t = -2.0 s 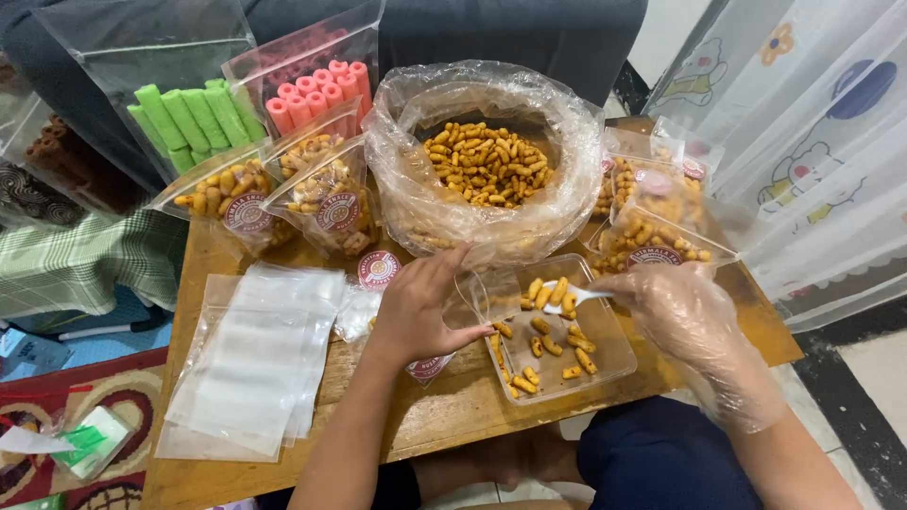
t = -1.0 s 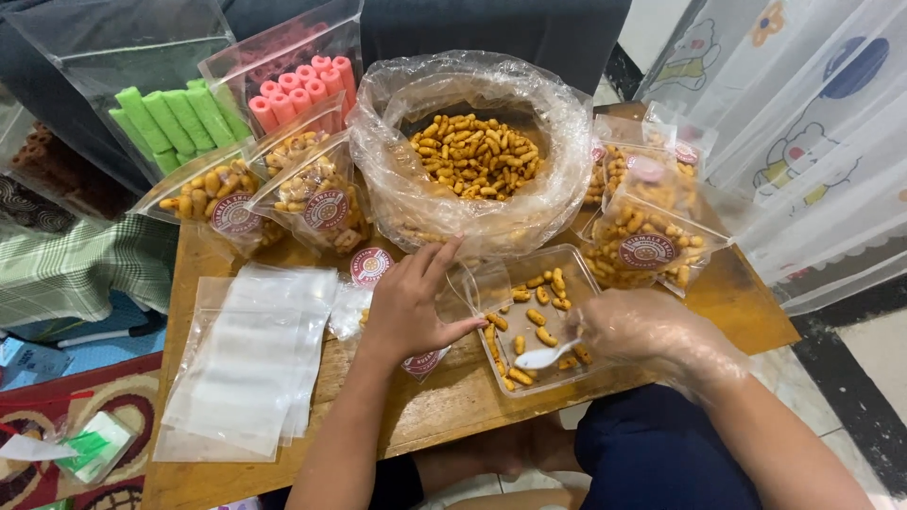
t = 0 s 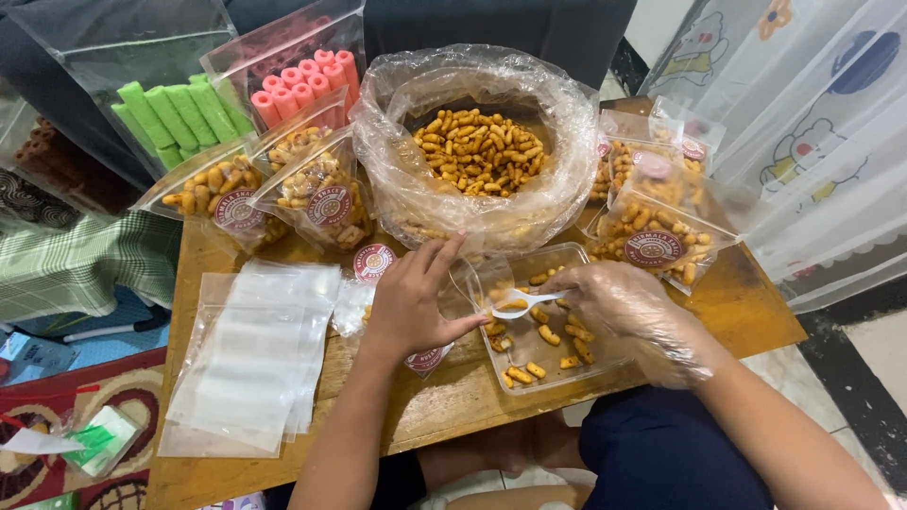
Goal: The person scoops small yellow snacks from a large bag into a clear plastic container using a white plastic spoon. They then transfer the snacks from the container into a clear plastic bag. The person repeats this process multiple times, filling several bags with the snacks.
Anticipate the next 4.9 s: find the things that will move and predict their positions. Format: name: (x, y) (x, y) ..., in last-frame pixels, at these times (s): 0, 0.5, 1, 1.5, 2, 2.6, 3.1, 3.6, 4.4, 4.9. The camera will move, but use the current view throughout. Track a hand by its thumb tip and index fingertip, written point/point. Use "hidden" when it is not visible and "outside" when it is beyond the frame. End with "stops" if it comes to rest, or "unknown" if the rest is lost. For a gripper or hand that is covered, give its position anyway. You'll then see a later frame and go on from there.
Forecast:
white plastic spoon: (531, 299) (565, 262) (567, 255) (538, 311) (567, 365) (520, 301) (536, 296) (531, 260) (569, 303) (578, 279)
right hand: (581, 299)/(550, 285) (612, 265)/(588, 252) (626, 263)/(594, 253) (576, 302)/(567, 310) (595, 347)/(599, 350) (541, 307)/(537, 309) (572, 290)/(555, 289) (591, 274)/(550, 254) (634, 302)/(615, 297) (592, 308)/(608, 318)

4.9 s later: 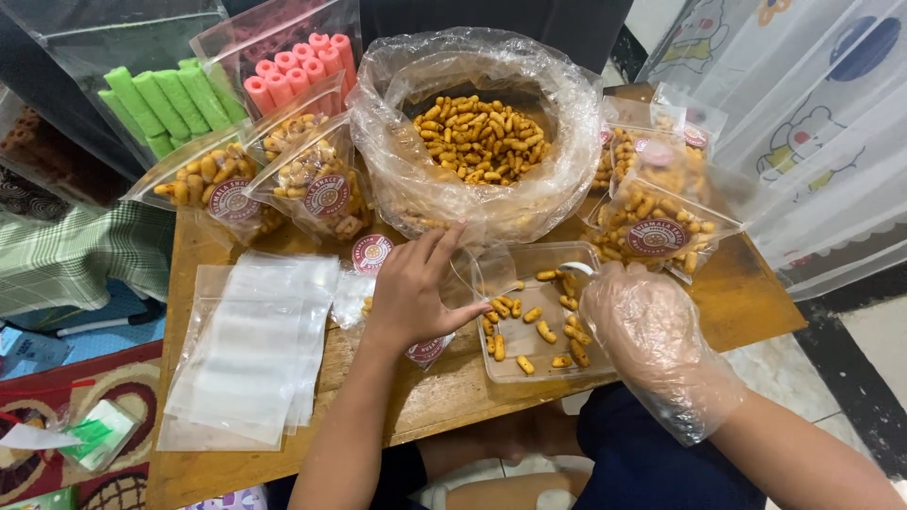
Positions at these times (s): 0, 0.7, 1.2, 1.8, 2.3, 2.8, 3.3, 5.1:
white plastic spoon: (581, 269) (562, 283) (526, 299) (518, 287) (553, 278) (530, 253) (550, 293) (579, 260)
right hand: (595, 298)/(611, 309) (581, 264)/(590, 299) (563, 313)/(569, 321) (525, 283)/(543, 290) (587, 289)/(578, 256) (596, 284)/(553, 258) (611, 300)/(576, 275) (640, 263)/(611, 251)

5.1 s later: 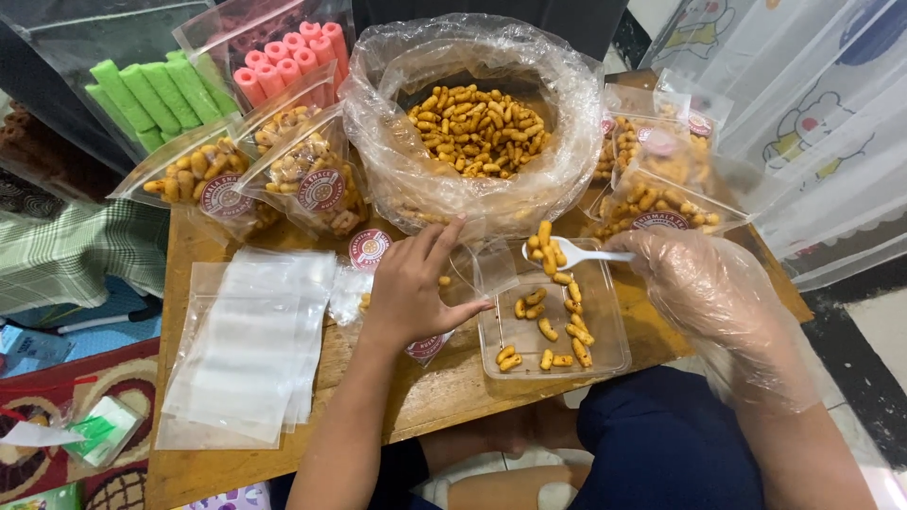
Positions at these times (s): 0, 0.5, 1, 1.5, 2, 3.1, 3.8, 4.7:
white plastic spoon: (581, 254) (507, 239) (586, 326) (556, 287) (561, 297) (564, 283) (575, 280) (579, 291)
right hand: (644, 256)/(614, 244) (588, 260)/(537, 239) (669, 294)/(619, 310) (636, 293)/(593, 278) (598, 294)/(585, 265) (587, 286)/(574, 285) (593, 272)/(591, 278) (587, 283)/(593, 289)

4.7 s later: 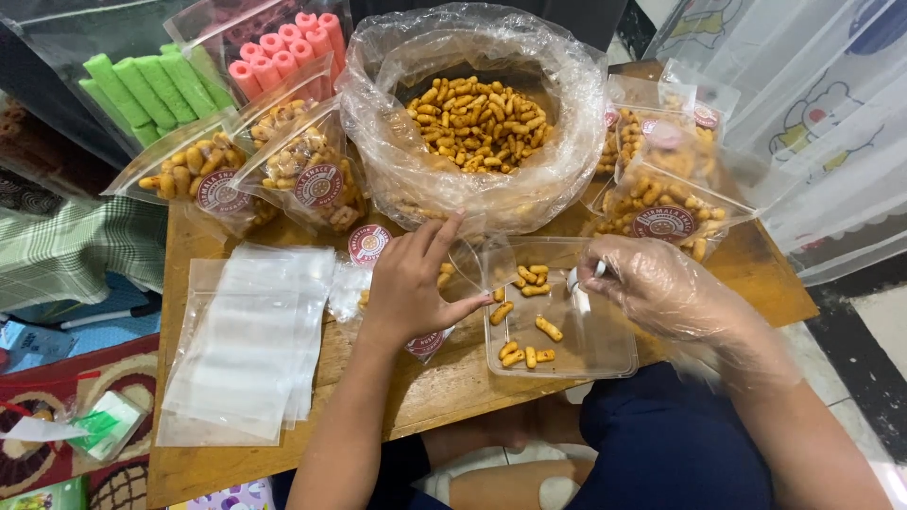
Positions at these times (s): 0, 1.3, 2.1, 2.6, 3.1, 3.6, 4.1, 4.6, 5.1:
white plastic spoon: (581, 288) (564, 292) (546, 322) (581, 295) (529, 342) (523, 333) (550, 264) (588, 285) (558, 279)
clear plastic container: (556, 307) (556, 307) (556, 307) (556, 307) (545, 310) (521, 330) (543, 312) (551, 301) (551, 301)
right hand: (589, 279)/(595, 285) (582, 281)/(578, 287) (570, 306)/(557, 306) (607, 274)/(605, 270) (579, 365)/(590, 350) (572, 337)/(568, 326) (609, 274)/(605, 269) (660, 312)/(657, 320) (626, 323)/(624, 314)

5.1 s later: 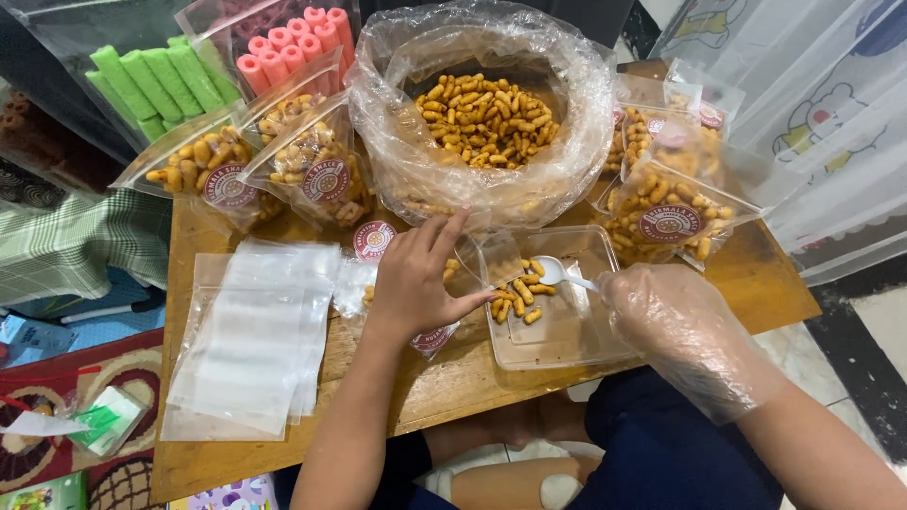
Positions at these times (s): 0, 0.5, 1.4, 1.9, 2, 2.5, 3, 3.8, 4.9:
white plastic spoon: (564, 276) (536, 282) (583, 254) (515, 251) (507, 246) (591, 281) (580, 292) (531, 287) (583, 242)
right hand: (633, 321)/(630, 312) (564, 283)/(565, 293) (651, 270)/(622, 260) (598, 272)/(549, 252) (595, 278)/(542, 254) (673, 293)/(641, 260) (627, 296)/(655, 307) (569, 300)/(578, 301) (667, 262)/(629, 236)

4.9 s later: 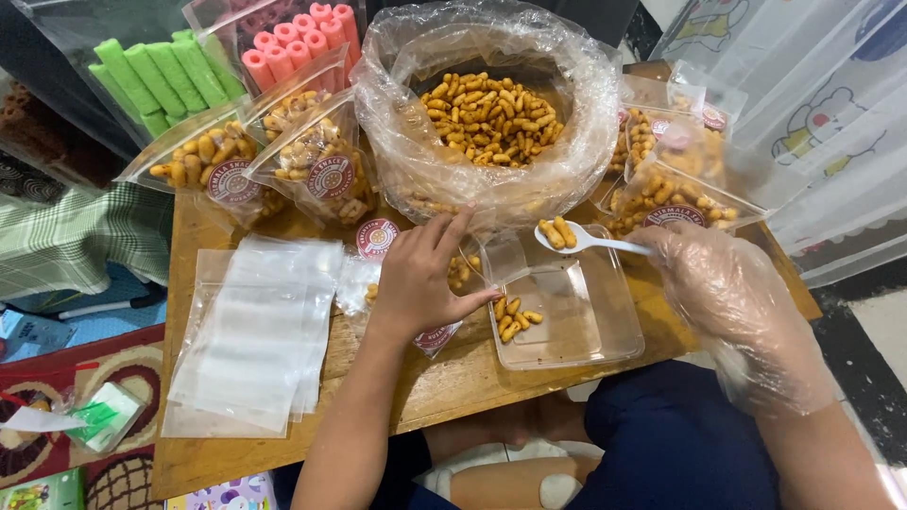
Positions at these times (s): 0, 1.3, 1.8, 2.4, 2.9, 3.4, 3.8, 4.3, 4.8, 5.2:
white plastic spoon: (588, 241) (565, 342) (538, 302) (535, 278) (532, 278) (533, 267) (560, 260) (551, 240) (576, 238) (584, 329)
right hand: (671, 262)/(634, 235) (610, 316)/(624, 321) (586, 294)/(597, 298) (588, 275)/(595, 284) (573, 274)/(592, 283) (569, 254)/(578, 285) (628, 272)/(617, 266) (622, 266)/(598, 253) (652, 264)/(632, 247) (624, 295)/(635, 337)

